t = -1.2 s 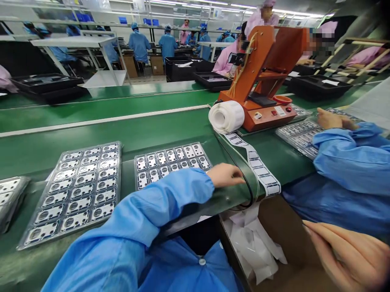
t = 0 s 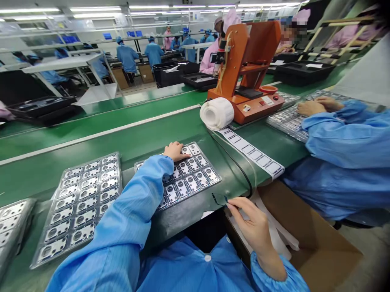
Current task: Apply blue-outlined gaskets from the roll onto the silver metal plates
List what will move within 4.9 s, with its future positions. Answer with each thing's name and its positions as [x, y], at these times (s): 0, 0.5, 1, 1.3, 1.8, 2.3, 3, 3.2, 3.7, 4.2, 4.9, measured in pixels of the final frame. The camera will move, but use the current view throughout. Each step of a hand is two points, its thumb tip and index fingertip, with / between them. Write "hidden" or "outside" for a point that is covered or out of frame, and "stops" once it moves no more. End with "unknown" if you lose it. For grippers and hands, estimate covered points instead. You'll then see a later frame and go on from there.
silver metal plate: [186, 151] [187, 149] [200, 203] stops
blue-outlined gasket: [219, 200] [220, 199] [216, 197] [208, 204] [206, 203] [204, 204] [206, 204] [206, 204] [206, 204] stops
left hand: [190, 155]/[184, 147] [189, 152]/[190, 149] [200, 201]/[201, 204] [200, 200]/[204, 206] [200, 201]/[205, 204] [200, 201]/[205, 204] [201, 202]/[205, 204] [201, 201]/[205, 204] [201, 202]/[206, 204] [201, 202]/[205, 205] [204, 206]/[202, 202]
right hand: [230, 205]/[227, 204] [228, 206]/[227, 205] [219, 202]/[219, 201] [212, 209]/[212, 208] [211, 211]/[211, 211] [212, 213]/[210, 211] [211, 211]/[210, 211] [211, 211]/[210, 210] [211, 211]/[210, 211] [211, 211]/[208, 211] [211, 213]/[206, 209]

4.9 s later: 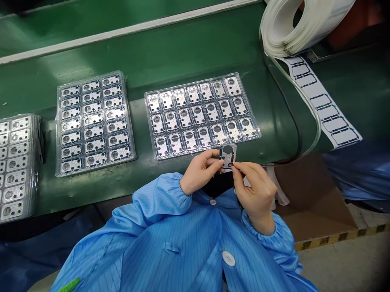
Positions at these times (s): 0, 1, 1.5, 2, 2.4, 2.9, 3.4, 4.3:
white backing strip of the gasket roll: [319, 100] [319, 100] [319, 100] [319, 100] [319, 100] [319, 100] [319, 100] [311, 98]
silver metal plate: [227, 156] [226, 155] [226, 155] [232, 159] [236, 167] [223, 172] [219, 81] hidden
blue-outlined gasket: [227, 157] [226, 156] [227, 156] [231, 161] [236, 168] [222, 173] [218, 83] hidden
left hand: [230, 161]/[226, 156] [228, 160]/[222, 156] [228, 160]/[226, 155] [232, 166]/[231, 159] [236, 175]/[235, 168] [228, 156]/[225, 168] [220, 68]/[219, 73] [265, 81]/[263, 79]
right hand: [235, 170]/[230, 165] [240, 170]/[231, 160] [244, 167]/[235, 156] [243, 164]/[237, 161] [247, 159]/[241, 166] [236, 175]/[231, 182] [268, 169]/[256, 173] [332, 145]/[336, 137]

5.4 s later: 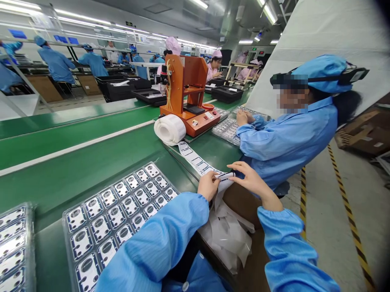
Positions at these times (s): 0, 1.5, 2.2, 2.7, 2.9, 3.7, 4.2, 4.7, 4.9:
silver metal plate: [151, 170] [151, 170] [152, 171] [160, 234] [164, 235] stops
blue-outlined gasket: [225, 175] [246, 193] [212, 193] [196, 212] [186, 220] [178, 228] stops
left hand: [218, 180]/[220, 177] [208, 183]/[206, 178] [152, 170]/[152, 163] [158, 226]/[162, 231] [160, 233]/[165, 231] [160, 233]/[168, 237] stops
right hand: [229, 176]/[227, 170] [249, 199]/[244, 195] [218, 206]/[215, 199] [196, 219]/[196, 215] [183, 229]/[184, 224] [174, 239]/[174, 238] stops

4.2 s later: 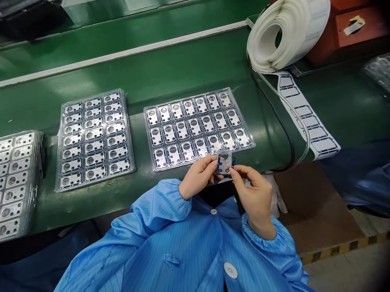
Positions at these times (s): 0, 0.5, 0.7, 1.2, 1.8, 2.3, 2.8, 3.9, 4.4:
silver metal plate: [224, 163] [224, 163] [224, 163] [224, 162] [224, 162] [224, 161] [224, 161] [219, 156] [217, 154]
blue-outlined gasket: [225, 165] [226, 165] [226, 164] [225, 164] [224, 163] [224, 163] [223, 163] [220, 161] [218, 158]
left hand: [223, 160]/[225, 165] [223, 160]/[225, 164] [223, 160]/[225, 165] [224, 159]/[226, 164] [223, 160]/[226, 165] [223, 160]/[226, 165] [222, 159]/[225, 165] [219, 158]/[220, 162] [216, 156]/[218, 156]
right hand: [232, 171]/[230, 170] [232, 170]/[230, 170] [232, 170]/[230, 170] [232, 170]/[228, 169] [232, 171]/[228, 169] [231, 172]/[228, 170] [230, 172]/[228, 169] [230, 174]/[225, 165] [232, 175]/[222, 162]

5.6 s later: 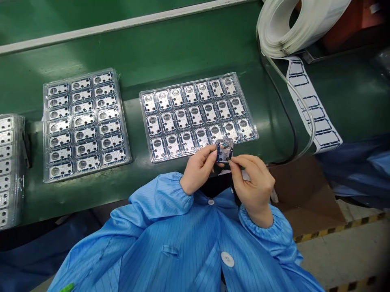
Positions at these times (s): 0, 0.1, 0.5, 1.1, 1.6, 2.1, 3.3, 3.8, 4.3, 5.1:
silver metal plate: [225, 151] [224, 150] [224, 151] [224, 151] [224, 152] [225, 153] [230, 157] [231, 157] [229, 160] [225, 165]
blue-outlined gasket: [225, 153] [225, 153] [225, 153] [225, 154] [224, 153] [225, 154] [230, 158] [231, 158] [229, 160] [225, 165]
left hand: [221, 152]/[226, 151] [221, 151]/[226, 150] [222, 151]/[226, 150] [222, 151]/[227, 153] [223, 150]/[228, 152] [224, 151]/[228, 152] [231, 161]/[231, 154] [231, 161]/[234, 159] [231, 159]/[228, 168] [226, 157]/[226, 165]
right hand: [232, 162]/[229, 160] [234, 161]/[230, 158] [235, 159]/[231, 156] [236, 160]/[231, 156] [234, 161]/[237, 148] [235, 155]/[230, 157] [237, 152]/[235, 158] [237, 153]/[236, 161] [236, 156]/[236, 165] [231, 159]/[231, 166]

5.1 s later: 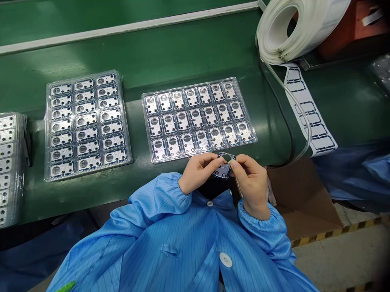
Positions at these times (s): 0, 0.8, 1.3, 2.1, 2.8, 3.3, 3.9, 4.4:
silver metal plate: [224, 166] [225, 168] [223, 168] [221, 171] [219, 178] [222, 118] [225, 87] [228, 88]
blue-outlined gasket: [224, 167] [225, 169] [223, 169] [221, 172] [219, 179] [222, 120] [226, 88] [228, 89]
left hand: [226, 159]/[225, 167] [228, 160]/[227, 163] [225, 157]/[224, 166] [225, 157]/[223, 164] [228, 160]/[219, 170] [223, 106]/[221, 106] [224, 80]/[220, 76] [142, 131]/[137, 125]
right hand: [231, 161]/[230, 168] [233, 161]/[232, 169] [232, 162]/[232, 170] [229, 163]/[229, 172] [226, 163]/[227, 175] [248, 150]/[241, 156] [244, 149]/[239, 157] [256, 135]/[256, 132]

